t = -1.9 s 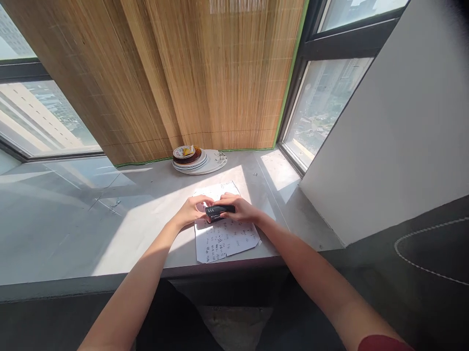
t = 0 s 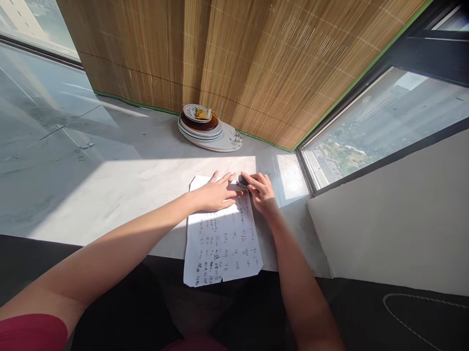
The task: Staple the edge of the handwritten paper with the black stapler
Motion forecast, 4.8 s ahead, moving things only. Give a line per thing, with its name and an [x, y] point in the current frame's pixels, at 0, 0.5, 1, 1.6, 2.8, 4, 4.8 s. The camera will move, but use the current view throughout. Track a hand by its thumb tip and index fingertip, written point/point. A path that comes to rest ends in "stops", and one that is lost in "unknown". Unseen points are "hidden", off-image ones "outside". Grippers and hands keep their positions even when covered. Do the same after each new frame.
black stapler with orange button: [247, 182] [247, 183] [247, 182] [247, 182] [229, 192] stops
handwritten white paper: [221, 232] [222, 234] [222, 234] [224, 236] [249, 234] [169, 219] [225, 220]
left hand: [234, 202]/[244, 198] [236, 206]/[245, 199] [237, 206]/[246, 200] [236, 205]/[243, 200] [205, 156]/[206, 164] unknown
right hand: [250, 185]/[239, 173] [249, 185]/[237, 172] [250, 186]/[236, 172] [244, 189]/[233, 175] [279, 198]/[272, 194] [181, 167]/[183, 152] [238, 179]/[244, 168]

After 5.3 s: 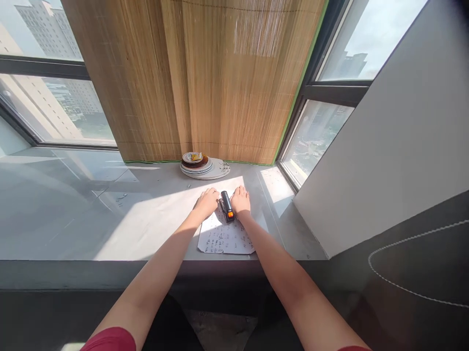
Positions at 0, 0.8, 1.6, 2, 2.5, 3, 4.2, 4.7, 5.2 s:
black stapler with orange button: [226, 207] [228, 204] [230, 202] [231, 201] [231, 200] [229, 200] [236, 181] [227, 206] [229, 207]
left hand: [216, 198]/[221, 199] [216, 194]/[220, 195] [215, 189]/[215, 190] [206, 184]/[208, 186] [205, 183]/[207, 186] [204, 176]/[207, 181] [213, 184]/[215, 178] [220, 186]/[219, 183] [223, 186]/[217, 183]
right hand: [234, 196]/[236, 186] [224, 207]/[229, 202] unknown

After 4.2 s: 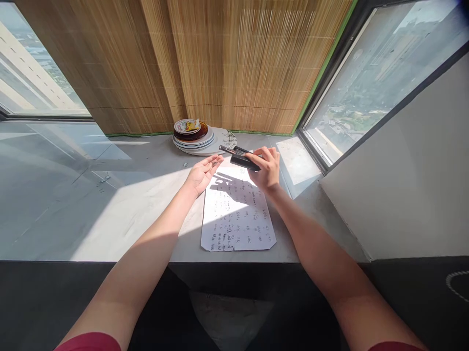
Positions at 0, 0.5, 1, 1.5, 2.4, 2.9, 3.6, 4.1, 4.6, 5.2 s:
black stapler with orange button: [244, 158] [233, 190] [236, 191] [236, 191] [236, 183] [240, 173] [240, 173] [240, 173] [243, 170] [243, 170]
left hand: [214, 162]/[216, 154] [224, 164]/[221, 160] [227, 165]/[219, 161] [188, 170]/[192, 164] [202, 159]/[207, 153] [218, 159]/[218, 163] [213, 160]/[217, 158] [217, 161]/[220, 153] [227, 168]/[224, 166] [228, 175]/[228, 174]
right hand: [246, 163]/[242, 158] [230, 191]/[235, 190] [234, 173]/[225, 171] [268, 162]/[263, 161] [238, 187]/[237, 181] [240, 177]/[241, 172] [240, 177]/[241, 173] [241, 177]/[241, 173] [243, 174]/[244, 169] [243, 175]/[244, 170]

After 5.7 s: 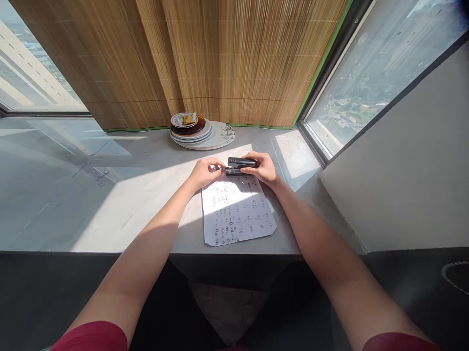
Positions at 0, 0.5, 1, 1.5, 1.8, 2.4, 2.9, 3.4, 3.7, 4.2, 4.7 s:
black stapler with orange button: [240, 166] [247, 163] [252, 165] [244, 167] [269, 154] [254, 159] [253, 164] [246, 162] [243, 163] stops
handwritten white paper: [236, 203] [236, 203] [236, 203] [236, 203] [226, 202] [229, 202] [223, 211] [233, 213] stops
left hand: [226, 170]/[227, 169] [225, 169]/[225, 167] [226, 171]/[227, 168] [228, 172]/[228, 170] [215, 174]/[221, 174] [224, 180]/[235, 174] [235, 186]/[247, 176] [242, 190]/[245, 178] [243, 192]/[246, 180] [243, 192]/[247, 180] [241, 192]/[243, 182]
right hand: [240, 169]/[241, 164] [246, 166]/[247, 161] [249, 168]/[250, 163] [243, 170]/[243, 162] [267, 156]/[268, 149] [258, 164]/[250, 155] [258, 167]/[249, 159] [245, 164]/[239, 158] [244, 163]/[237, 161] [243, 164]/[236, 163] [243, 167]/[236, 171]

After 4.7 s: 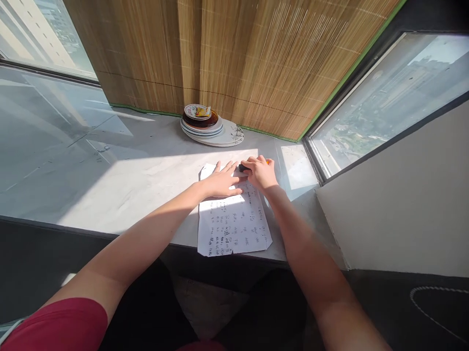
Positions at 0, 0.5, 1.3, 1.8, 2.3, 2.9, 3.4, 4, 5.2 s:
black stapler with orange button: [249, 167] [265, 163] [230, 182] [250, 189] [250, 189] [250, 189] [250, 189] [223, 181] [232, 185]
handwritten white paper: [232, 213] [230, 214] [235, 218] [252, 220] [255, 211] [166, 209] [204, 209] [224, 217] [230, 231]
left hand: [242, 194]/[245, 185] [240, 191]/[244, 173] [198, 143]/[202, 145] [196, 145]/[201, 147] [188, 153]/[195, 157] [126, 151]/[130, 149] [142, 155]/[148, 157] [206, 181]/[216, 171] [207, 167]/[210, 168]
right hand: [248, 171]/[240, 173] [265, 168]/[265, 163] [231, 187]/[231, 183] [261, 179]/[261, 180] [257, 171]/[258, 163] [172, 160]/[178, 148] [212, 165]/[219, 152] [229, 173]/[227, 168] [248, 177]/[249, 190]

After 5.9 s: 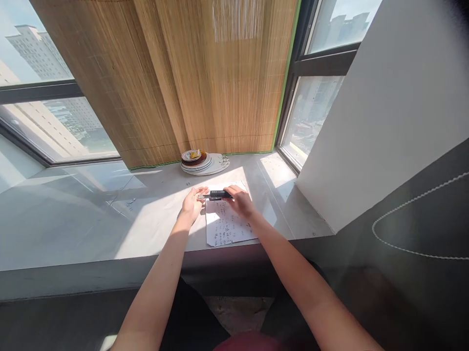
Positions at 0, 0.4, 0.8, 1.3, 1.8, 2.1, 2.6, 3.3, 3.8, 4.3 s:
left hand: [195, 186]/[203, 189] [198, 191]/[203, 190] [199, 193]/[198, 186] [218, 196]/[218, 195] [218, 199]/[222, 205] [216, 196]/[226, 198] [195, 186]/[199, 194] [190, 185]/[192, 183] [188, 184]/[191, 181] [197, 181]/[197, 176]
right hand: [223, 198]/[221, 194] [222, 199]/[217, 203] [229, 193]/[228, 191] [219, 201]/[218, 195] [217, 203]/[217, 205] [222, 198]/[220, 201] [251, 177]/[249, 176] [253, 189]/[250, 191] [251, 190]/[248, 193] [237, 193]/[235, 189]

